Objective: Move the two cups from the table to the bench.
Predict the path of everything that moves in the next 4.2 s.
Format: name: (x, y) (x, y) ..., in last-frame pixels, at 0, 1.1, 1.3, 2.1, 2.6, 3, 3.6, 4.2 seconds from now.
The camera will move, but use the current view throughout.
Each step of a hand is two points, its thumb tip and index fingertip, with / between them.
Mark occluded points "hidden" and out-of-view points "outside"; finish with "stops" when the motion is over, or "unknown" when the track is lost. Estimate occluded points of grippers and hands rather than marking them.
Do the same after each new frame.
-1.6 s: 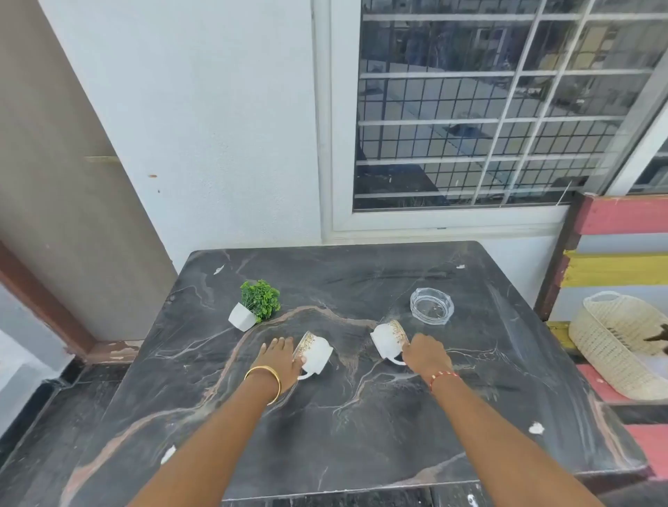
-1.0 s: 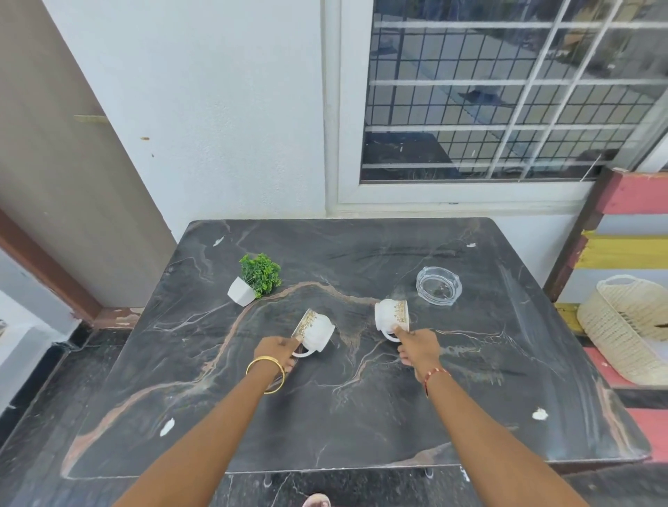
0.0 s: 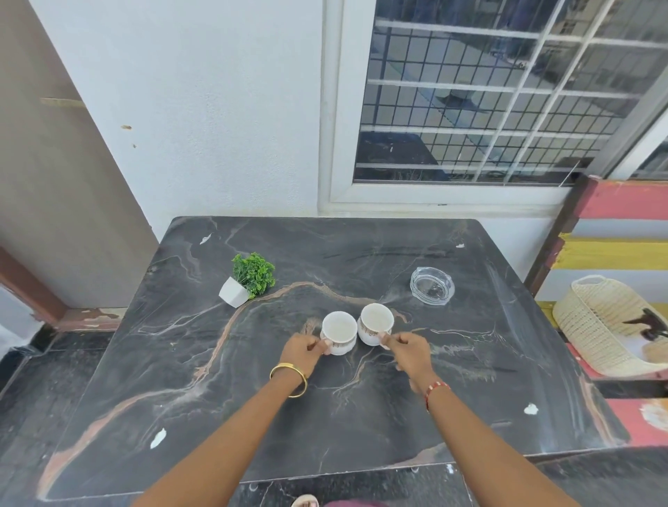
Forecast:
white cup with gold pattern: (339, 331) (442, 329) (521, 350) outside outside outside outside outside
white cup with gold pattern: (376, 324) (483, 346) (565, 376) outside outside outside outside outside
left hand: (328, 340)/(328, 355) (425, 329)/(427, 344) (499, 349)/(501, 365) outside outside outside outside outside
right hand: (380, 333)/(387, 348) (491, 362)/(488, 367) (571, 393)/(570, 397) outside outside outside outside outside

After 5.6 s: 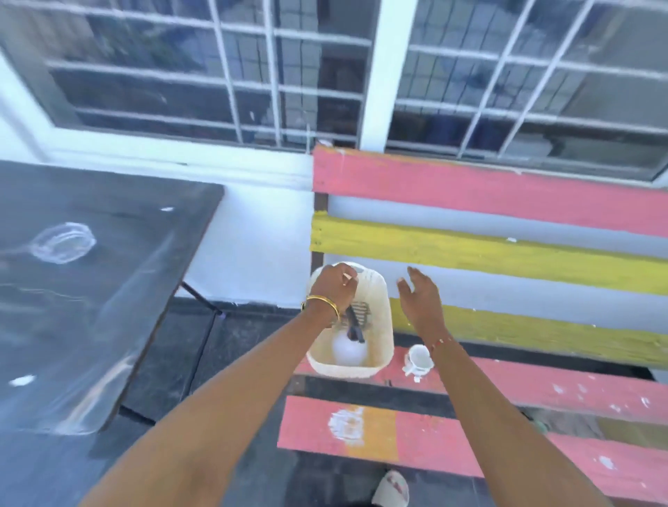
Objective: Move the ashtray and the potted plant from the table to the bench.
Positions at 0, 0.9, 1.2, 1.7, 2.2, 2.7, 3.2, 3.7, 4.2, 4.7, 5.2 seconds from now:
clear glass ashtray: (63, 243) (63, 243) (48, 242) (69, 244) (76, 248) (22, 237) outside outside outside outside outside
left hand: (351, 280)/(356, 280) outside outside (9, 253)/(17, 242) (15, 245)/(39, 238) outside outside outside outside outside outside
right hand: (401, 281)/(410, 270) (42, 247)/(68, 229) (37, 245)/(56, 241) (74, 242)/(77, 239) (79, 247)/(73, 244) (11, 231)/(3, 228) outside outside outside outside outside

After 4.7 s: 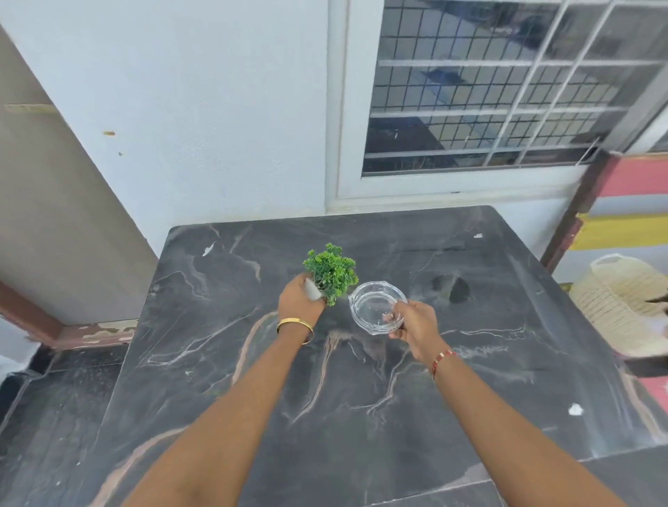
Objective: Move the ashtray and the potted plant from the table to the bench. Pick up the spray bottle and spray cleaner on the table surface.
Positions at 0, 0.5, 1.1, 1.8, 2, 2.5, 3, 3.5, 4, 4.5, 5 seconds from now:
clear glass ashtray: (378, 307) (568, 352) outside outside outside outside outside outside outside stops
small green plant in white pot: (329, 275) (498, 306) outside outside outside outside outside outside outside stops
left hand: (326, 299)/(315, 280) (506, 336)/(486, 311) outside outside outside outside outside outside outside outside outside/(663, 309)
right hand: (392, 316)/(388, 310) (580, 363)/(584, 363) outside outside outside outside outside outside outside outside outside/(660, 310)

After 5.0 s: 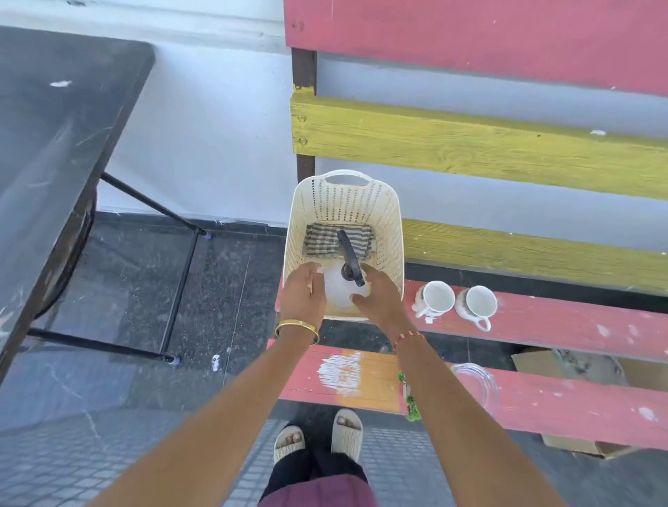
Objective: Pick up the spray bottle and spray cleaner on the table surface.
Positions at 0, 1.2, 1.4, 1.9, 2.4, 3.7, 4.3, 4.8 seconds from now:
white spray bottle with black trigger: (345, 280) (231, 252) (114, 286) outside outside outside outside outside
left hand: (314, 270)/(316, 261) (98, 190)/(130, 190) outside outside outside outside outside outside
right hand: (350, 298)/(357, 265) (179, 189)/(204, 164) (24, 210)/(45, 197) outside outside outside outside outside

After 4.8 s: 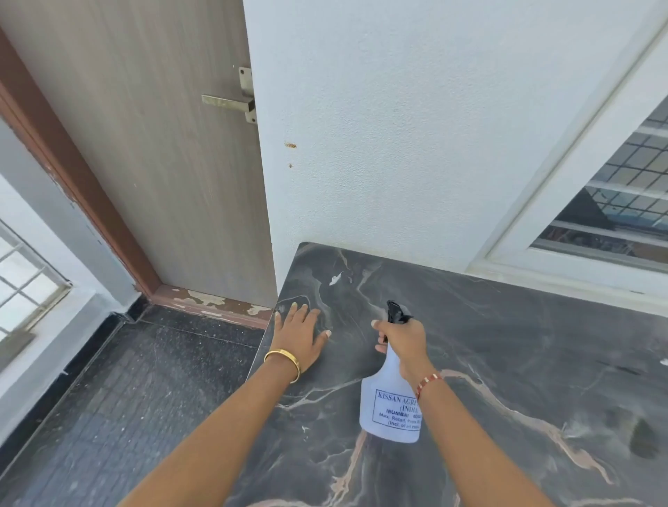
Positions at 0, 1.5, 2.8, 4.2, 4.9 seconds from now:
white spray bottle with black trigger: (392, 390) outside outside outside outside
left hand: (326, 328)/(316, 306) (596, 390)/(576, 365) (269, 483)/(266, 446) (352, 502)/(349, 465) outside/(434, 475)
right hand: (372, 324)/(381, 330) outside (333, 478)/(354, 495) outside outside

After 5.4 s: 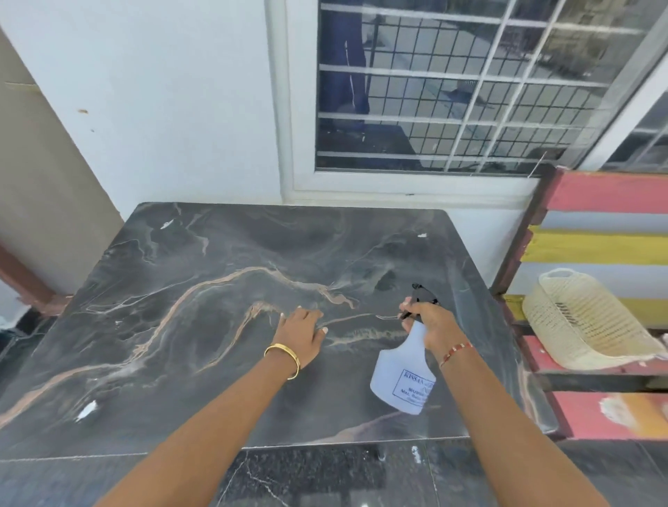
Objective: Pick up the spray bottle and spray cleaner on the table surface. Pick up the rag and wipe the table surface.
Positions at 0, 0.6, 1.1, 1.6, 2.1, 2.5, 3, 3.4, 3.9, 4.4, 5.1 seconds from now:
white spray bottle with black trigger: (406, 366) (475, 398) (513, 492) outside outside outside outside outside outside outside (620, 317)
left hand: (322, 327)/(320, 312) (369, 329)/(366, 315) (428, 368)/(426, 352) (380, 381)/(385, 365) (274, 351)/(280, 334) (338, 373)/(343, 356) (501, 407)/(500, 390) (598, 408)/(589, 391) (638, 362)/(628, 356) (635, 327)/(625, 316) (600, 319)/(582, 305)
right hand: (399, 309)/(405, 306) (459, 311)/(467, 327) (498, 378)/(509, 400) (420, 413)/(436, 439) (282, 424)/(302, 434) (375, 421)/(387, 431) (564, 435)/(574, 441) outside outside outside (621, 311)/(620, 316)

